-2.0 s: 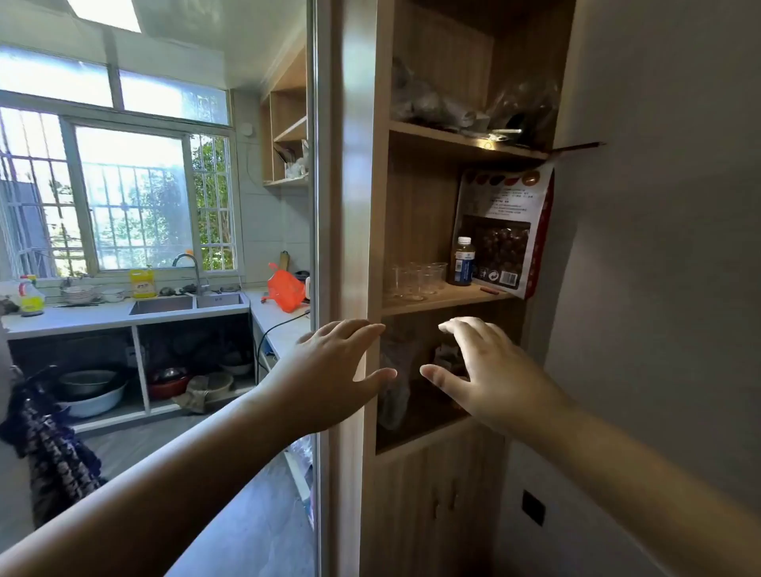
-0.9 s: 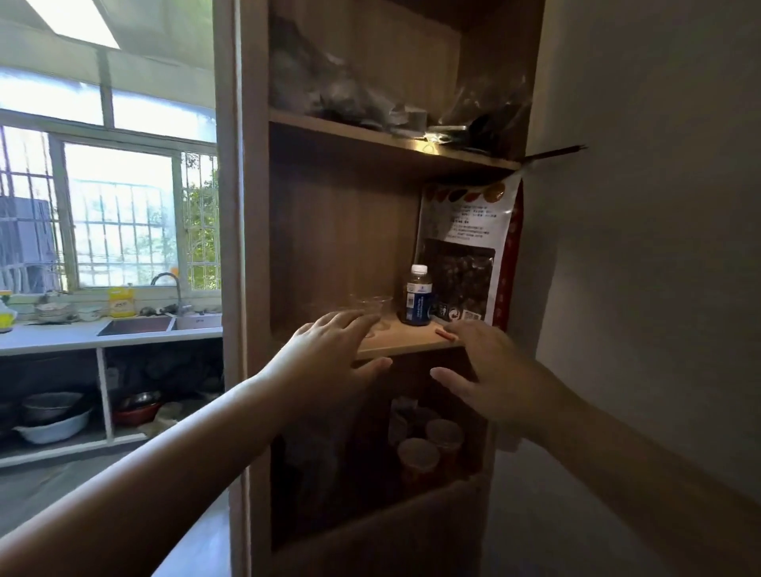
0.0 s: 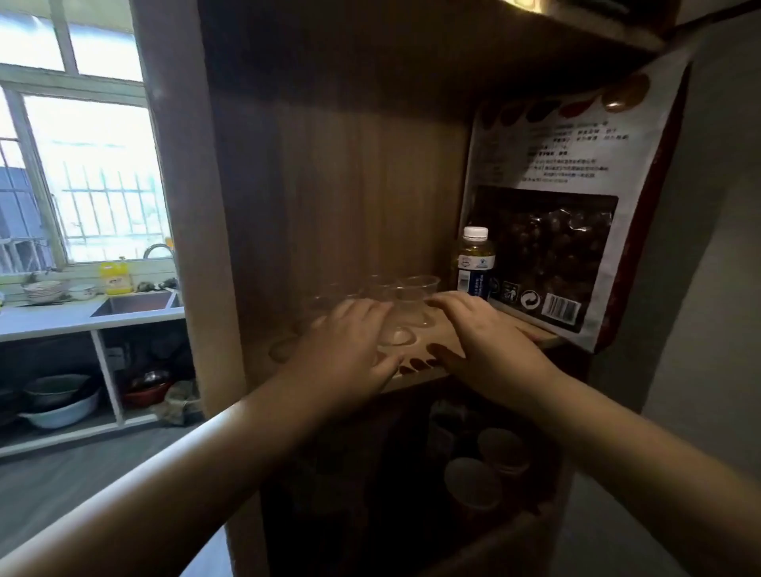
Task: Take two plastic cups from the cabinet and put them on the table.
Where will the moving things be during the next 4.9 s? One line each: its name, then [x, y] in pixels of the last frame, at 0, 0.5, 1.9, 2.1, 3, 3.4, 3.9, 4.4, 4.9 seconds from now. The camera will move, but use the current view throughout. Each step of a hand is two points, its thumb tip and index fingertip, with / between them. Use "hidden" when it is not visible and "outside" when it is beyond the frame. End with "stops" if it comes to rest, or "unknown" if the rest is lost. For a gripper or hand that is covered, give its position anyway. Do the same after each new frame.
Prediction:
clear plastic cup: [397, 321] [405, 316] outside hidden hidden hidden hidden hidden hidden
left hand: [409, 344]/[400, 291] [402, 323]/[399, 311] unknown
right hand: [425, 345]/[421, 290] [419, 319]/[405, 284] unknown

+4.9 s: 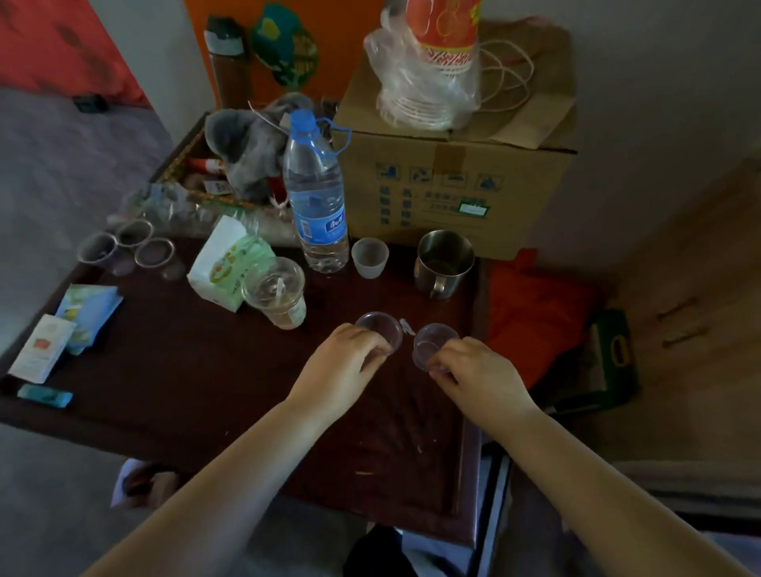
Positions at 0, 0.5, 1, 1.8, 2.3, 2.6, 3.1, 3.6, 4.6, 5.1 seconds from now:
clear plastic cup: [377, 334] [378, 312] [374, 313] [371, 323] stops
clear plastic cup: [434, 346] [420, 321] stops
left hand: [386, 358]/[393, 350] [385, 327]/[387, 324] [381, 328]/[385, 326] [380, 298]/[399, 232] unknown
right hand: [431, 368]/[430, 366] [420, 334]/[419, 331] [418, 328]/[414, 320] [405, 307]/[436, 266] unknown

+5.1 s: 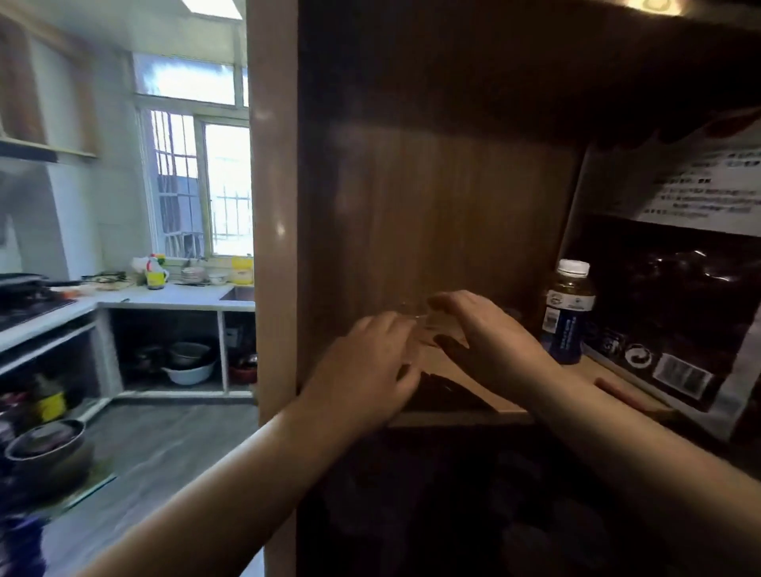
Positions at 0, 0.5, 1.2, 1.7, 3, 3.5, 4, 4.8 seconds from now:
clear plastic cup: [408, 331] [397, 333] [395, 347] [362, 365] hidden hidden hidden hidden
clear plastic cup: [440, 324] [426, 324] [430, 334] [413, 366] hidden hidden hidden hidden
left hand: [426, 356]/[423, 310] [429, 349]/[429, 322] [419, 348]/[416, 350] [373, 391]/[365, 393] unknown
right hand: [432, 335]/[423, 292] [419, 326]/[405, 302] [435, 329]/[433, 326] [427, 373]/[418, 363] unknown

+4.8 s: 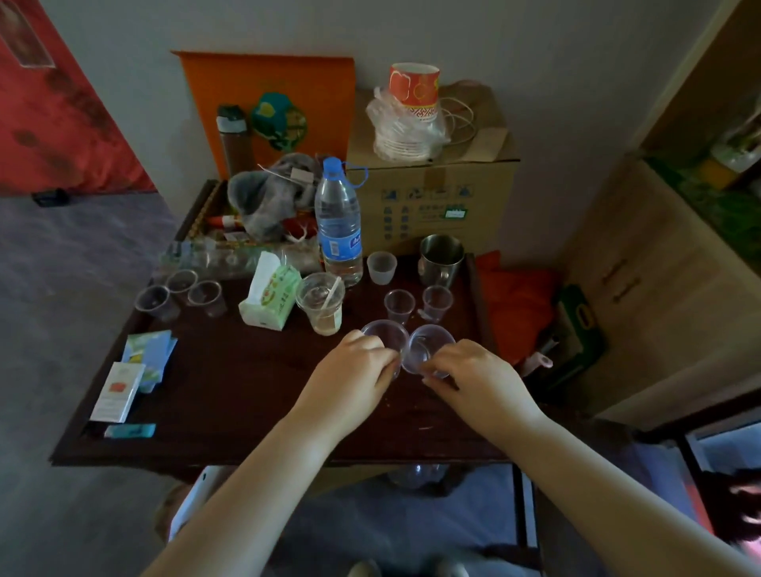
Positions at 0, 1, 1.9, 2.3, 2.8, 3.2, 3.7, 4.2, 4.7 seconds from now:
clear plastic cup: [427, 350] [419, 331] [419, 330] [418, 328] [418, 328] [418, 328] hidden hidden hidden
left hand: [398, 361]/[395, 370] [395, 335]/[396, 333] [394, 337]/[392, 331] [381, 339]/[381, 330] [483, 359]/[494, 312] unknown
right hand: [424, 377]/[421, 373] [423, 337]/[419, 338] [434, 344]/[415, 333] [428, 330]/[423, 312] [538, 385]/[575, 335] unknown

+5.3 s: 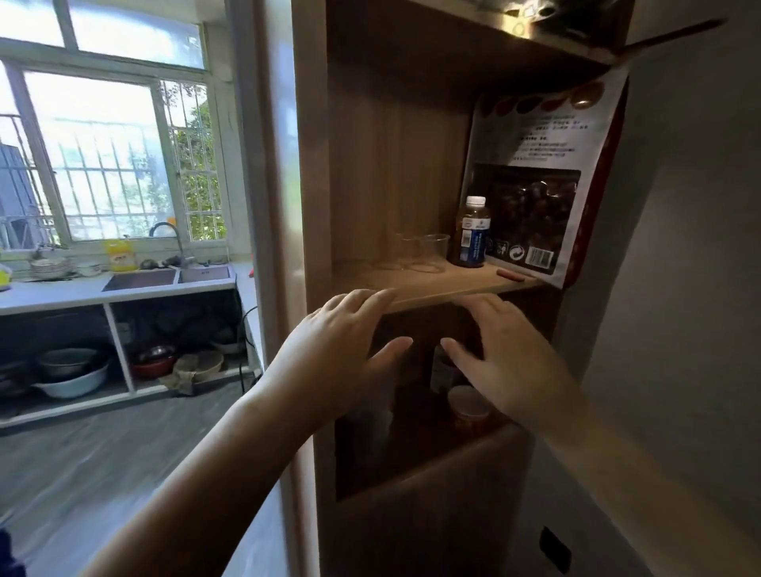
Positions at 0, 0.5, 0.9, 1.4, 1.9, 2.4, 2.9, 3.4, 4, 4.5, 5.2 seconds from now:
clear plastic cup: [408, 250] [408, 250] [408, 250] [414, 249] [418, 247] [390, 263] [28, 456] hidden hidden hidden hidden
clear plastic cup: [434, 250] [434, 250] [434, 250] [438, 248] [446, 246] [420, 267] [162, 402] hidden hidden hidden hidden
left hand: [415, 335]/[401, 281] [444, 253]/[429, 222] [437, 251]/[423, 221] [427, 247]/[423, 232] [427, 247]/[427, 249] [401, 260]/[398, 261] [44, 455]/[37, 467] unknown
right hand: [437, 340]/[445, 293] [453, 254]/[448, 229] [434, 250]/[430, 226] [443, 248]/[434, 235] [452, 248]/[447, 245] [431, 269]/[421, 269] [170, 408]/[173, 414] unknown

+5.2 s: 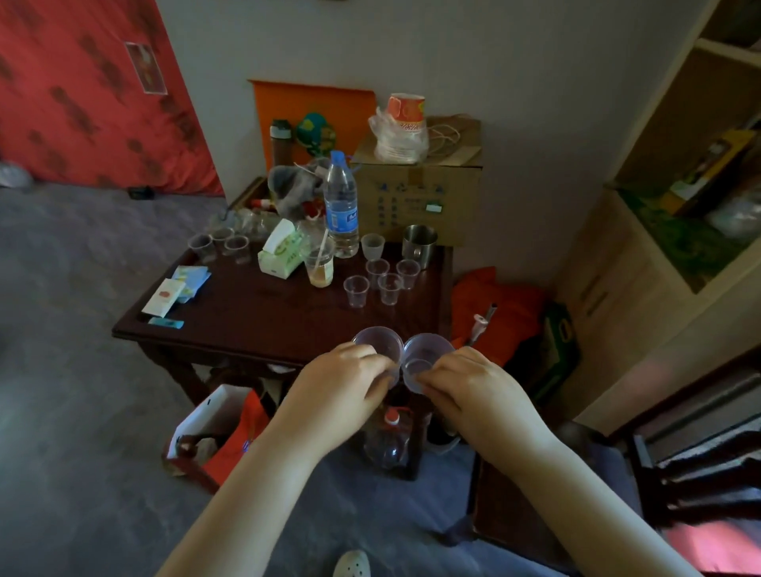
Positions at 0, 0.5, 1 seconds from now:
clear plastic cup: [377, 353] [349, 300] [368, 296]
clear plastic cup: [426, 362] [394, 307] [398, 295]
left hand: [389, 378]/[395, 374] [356, 315]/[359, 316] [374, 303]/[375, 307]
right hand: [421, 387]/[423, 390] [390, 320]/[392, 326] [398, 302]/[397, 308]

